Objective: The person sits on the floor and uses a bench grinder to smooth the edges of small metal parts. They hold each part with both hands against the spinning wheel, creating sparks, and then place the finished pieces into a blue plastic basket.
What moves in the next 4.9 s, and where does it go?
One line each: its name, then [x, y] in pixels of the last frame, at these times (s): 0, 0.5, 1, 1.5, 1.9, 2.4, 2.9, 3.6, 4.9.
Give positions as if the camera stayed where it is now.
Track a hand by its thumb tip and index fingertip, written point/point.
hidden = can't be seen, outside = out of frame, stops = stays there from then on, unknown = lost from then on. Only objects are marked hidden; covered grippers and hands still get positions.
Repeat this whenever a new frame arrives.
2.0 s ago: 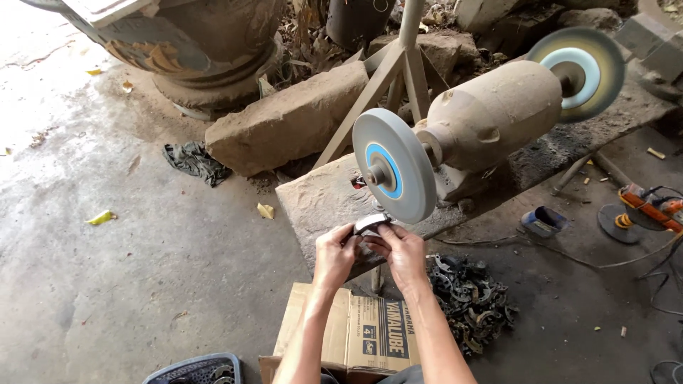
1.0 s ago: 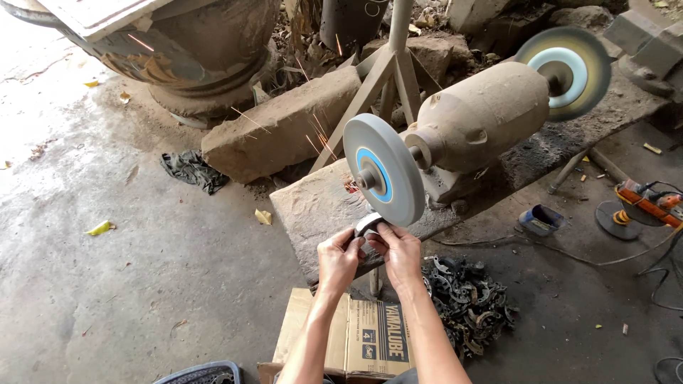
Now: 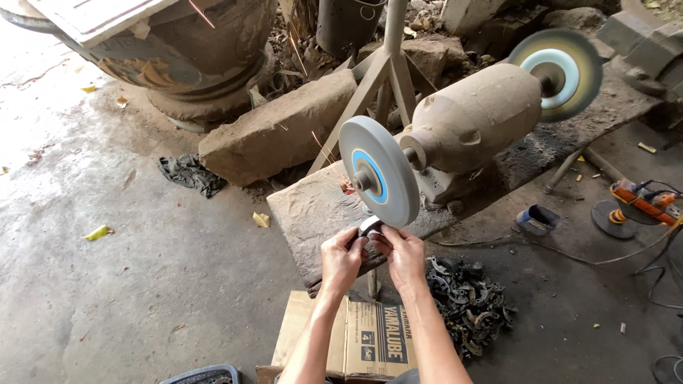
curved metal brake shoe: [368, 225] [366, 226] [376, 229] [382, 229] [374, 227] [366, 227] [378, 227] stops
left hand: [364, 239]/[364, 229] [362, 240]/[362, 231] [376, 245]/[376, 239] [382, 239]/[386, 237] [370, 241]/[373, 235] [356, 242]/[358, 231] [380, 233]/[383, 234] [380, 233]/[380, 231] [378, 247]/[383, 255]
right hand: [386, 226]/[385, 225] [383, 226]/[382, 227] [395, 226]/[395, 223] [400, 221]/[400, 223] [390, 223]/[392, 226] [380, 228]/[379, 224] [401, 222]/[398, 221] [401, 221]/[399, 219] [392, 225]/[391, 225]

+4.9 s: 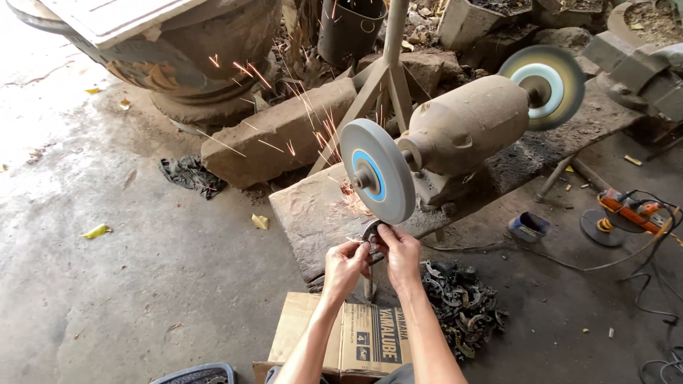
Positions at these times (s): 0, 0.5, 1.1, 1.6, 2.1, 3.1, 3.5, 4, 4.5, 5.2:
curved metal brake shoe: [370, 230] [377, 226] [372, 223] [367, 232] [319, 300] [370, 228] [362, 224] [360, 223] [353, 223] [360, 221]
left hand: [367, 246]/[372, 254] [367, 236]/[367, 224] [369, 231]/[367, 218] [357, 249]/[357, 239] [323, 331]/[324, 305] [362, 242]/[363, 239] [357, 238]/[358, 233] [355, 234]/[358, 229] [349, 236]/[349, 228] [356, 236]/[356, 228]
right hand: [380, 226]/[380, 226] [392, 231]/[392, 229] [392, 224]/[391, 223] [379, 233]/[377, 232] [322, 290]/[316, 290] [385, 230]/[383, 229] [374, 226]/[371, 225] stops

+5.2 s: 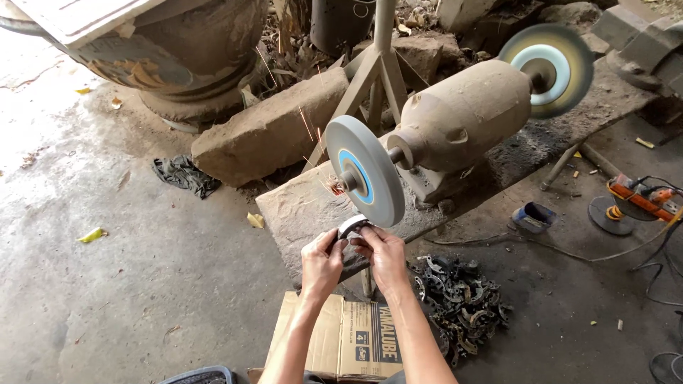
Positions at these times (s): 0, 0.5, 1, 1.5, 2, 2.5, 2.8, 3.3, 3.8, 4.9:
left hand: [346, 242]/[346, 234] [348, 240]/[349, 232] [343, 243]/[343, 234] [342, 240]/[340, 232] [331, 249]/[330, 237] [357, 248]/[361, 245] [363, 245]/[366, 245] [349, 242]/[348, 229] [348, 244]/[348, 231] [350, 258]/[353, 255]
right hand: [363, 229]/[361, 226] [365, 231]/[364, 225] [362, 233]/[358, 226] [358, 234]/[355, 224] [353, 235]/[350, 228] [375, 225]/[374, 227] [380, 225]/[378, 227] [376, 230]/[375, 231] [375, 227]/[373, 227] [362, 232]/[360, 234]

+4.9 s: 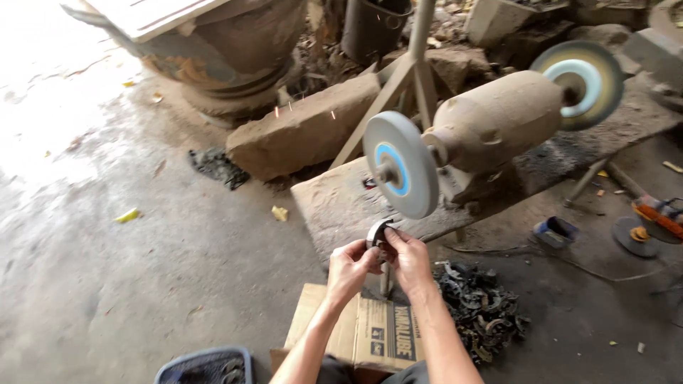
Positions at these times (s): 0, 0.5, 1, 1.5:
curved metal brake shoe: [377, 233] [241, 322] [246, 367] [250, 364]
left hand: [375, 250]/[379, 248] [245, 349]/[250, 331] [256, 365]/[256, 368] [259, 362]/[258, 365]
right hand: [388, 228]/[385, 230] [356, 312]/[351, 302] [404, 335]/[399, 313] [419, 338]/[412, 318]

